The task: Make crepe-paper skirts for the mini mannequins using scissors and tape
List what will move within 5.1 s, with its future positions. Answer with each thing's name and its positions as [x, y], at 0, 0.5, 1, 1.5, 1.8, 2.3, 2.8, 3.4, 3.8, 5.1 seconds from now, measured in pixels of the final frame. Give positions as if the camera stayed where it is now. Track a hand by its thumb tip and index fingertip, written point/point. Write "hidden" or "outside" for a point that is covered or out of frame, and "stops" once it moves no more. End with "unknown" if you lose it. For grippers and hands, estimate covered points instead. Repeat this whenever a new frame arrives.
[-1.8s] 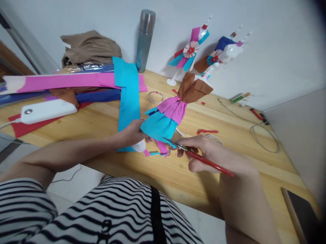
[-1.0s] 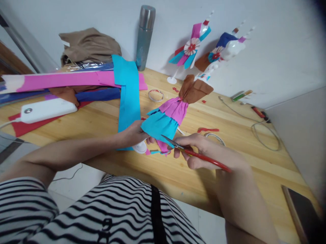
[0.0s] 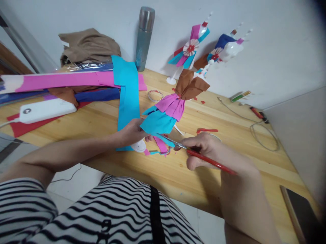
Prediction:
mini mannequin in brown, pink and turquoise crepe dress: [170, 108] [170, 108] [171, 110] [172, 111] [172, 111] [172, 111] [172, 112] [172, 112] [171, 112] [162, 105]
red and yellow handled scissors: [191, 151] [191, 152] [188, 151] [188, 152] [190, 152] [190, 152] [185, 151] [183, 150] [184, 150] [200, 153]
left hand: [150, 133]/[151, 136] [150, 133]/[151, 140] [151, 135]/[152, 141] [154, 138]/[154, 141] [154, 140]/[154, 141] [153, 138]/[153, 142] [157, 138]/[160, 139] [158, 139]/[156, 141] [159, 140]/[159, 139] [157, 130]/[154, 143]
right hand: [180, 167]/[182, 161] [181, 166]/[179, 158] [180, 165]/[175, 157] [178, 165]/[180, 159] [178, 166]/[176, 157] [178, 165]/[179, 159] [177, 163]/[167, 154] [174, 161]/[171, 157] [173, 162]/[170, 156] [196, 174]/[184, 155]

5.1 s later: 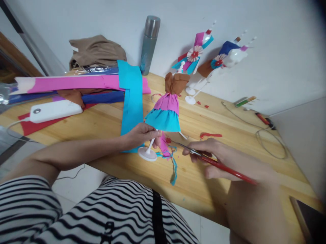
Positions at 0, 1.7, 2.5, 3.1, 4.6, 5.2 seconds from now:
mini mannequin in brown, pink and turquoise crepe dress: [167, 108] [173, 115] [171, 115] stops
red and yellow handled scissors: [205, 157] [192, 152] [187, 148] [187, 148] [190, 153] [189, 152]
right hand: [201, 178]/[188, 159] [197, 167]/[173, 157] [180, 160]/[178, 156] [188, 161]/[174, 155] [180, 170]/[176, 158] [185, 166]/[180, 160]

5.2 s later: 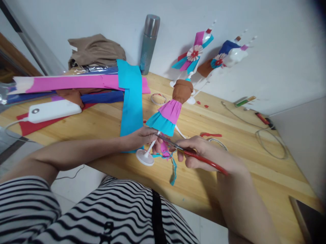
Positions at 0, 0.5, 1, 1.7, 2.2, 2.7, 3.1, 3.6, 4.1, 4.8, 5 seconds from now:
red and yellow handled scissors: [188, 152] [191, 152] [191, 152] [192, 155] [193, 156] [197, 156] [196, 157] [194, 155] [197, 156] [200, 156] [201, 157]
right hand: [184, 166]/[180, 160] [183, 167]/[182, 162] [184, 167]/[181, 161] [181, 169]/[182, 163] [184, 171]/[182, 163] [193, 174]/[188, 166] [188, 177]/[184, 164] [185, 174]/[179, 161] [186, 171]/[182, 162] [198, 174]/[189, 167] [192, 173]/[192, 166]

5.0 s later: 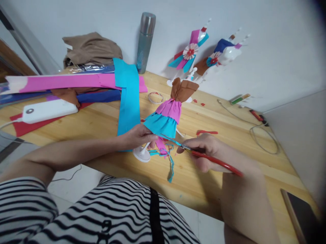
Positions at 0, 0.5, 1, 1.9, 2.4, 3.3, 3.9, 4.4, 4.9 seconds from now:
right hand: [187, 169]/[188, 163] [191, 165]/[189, 164] [195, 162]/[188, 163] [186, 166]/[184, 161] [192, 169]/[189, 163] [196, 162]/[181, 161] [188, 163]/[179, 160] [191, 165]/[184, 163] [190, 168]/[185, 163]

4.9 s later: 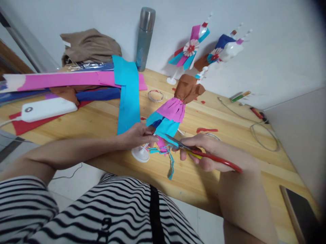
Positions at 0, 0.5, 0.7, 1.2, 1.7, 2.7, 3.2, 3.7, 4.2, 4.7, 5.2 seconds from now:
red and yellow handled scissors: [196, 151] [195, 151] [195, 151] [195, 152] [196, 152] [198, 153] [200, 154] [196, 154] [193, 153] [189, 152] [189, 151]
right hand: [191, 165]/[185, 160] [186, 164]/[191, 162] [186, 161]/[184, 161] [185, 160]/[180, 159] [185, 164]/[183, 160] [200, 165]/[179, 159] [193, 168]/[184, 161] [194, 165]/[183, 160] [184, 166]/[185, 159] [179, 166]/[179, 159] [178, 166]/[178, 159]

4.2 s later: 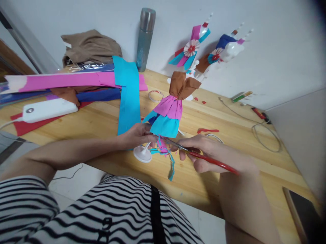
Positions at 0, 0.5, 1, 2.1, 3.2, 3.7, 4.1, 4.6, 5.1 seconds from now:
mini mannequin in brown, pink and turquoise crepe dress: [168, 110] [170, 112] [171, 113] [171, 113] hidden [164, 106] [162, 107] [157, 106] [156, 105]
red and yellow handled scissors: [194, 154] [189, 152] [190, 152] [190, 153] [193, 156] [206, 156] [194, 136] [206, 133] [203, 137]
right hand: [184, 167]/[185, 160] [180, 167]/[179, 160] [179, 167]/[178, 160] [178, 166]/[180, 160] [183, 174]/[181, 163] [189, 157]/[188, 150] [187, 138]/[190, 136] [199, 138]/[188, 133] [191, 143]/[184, 134]

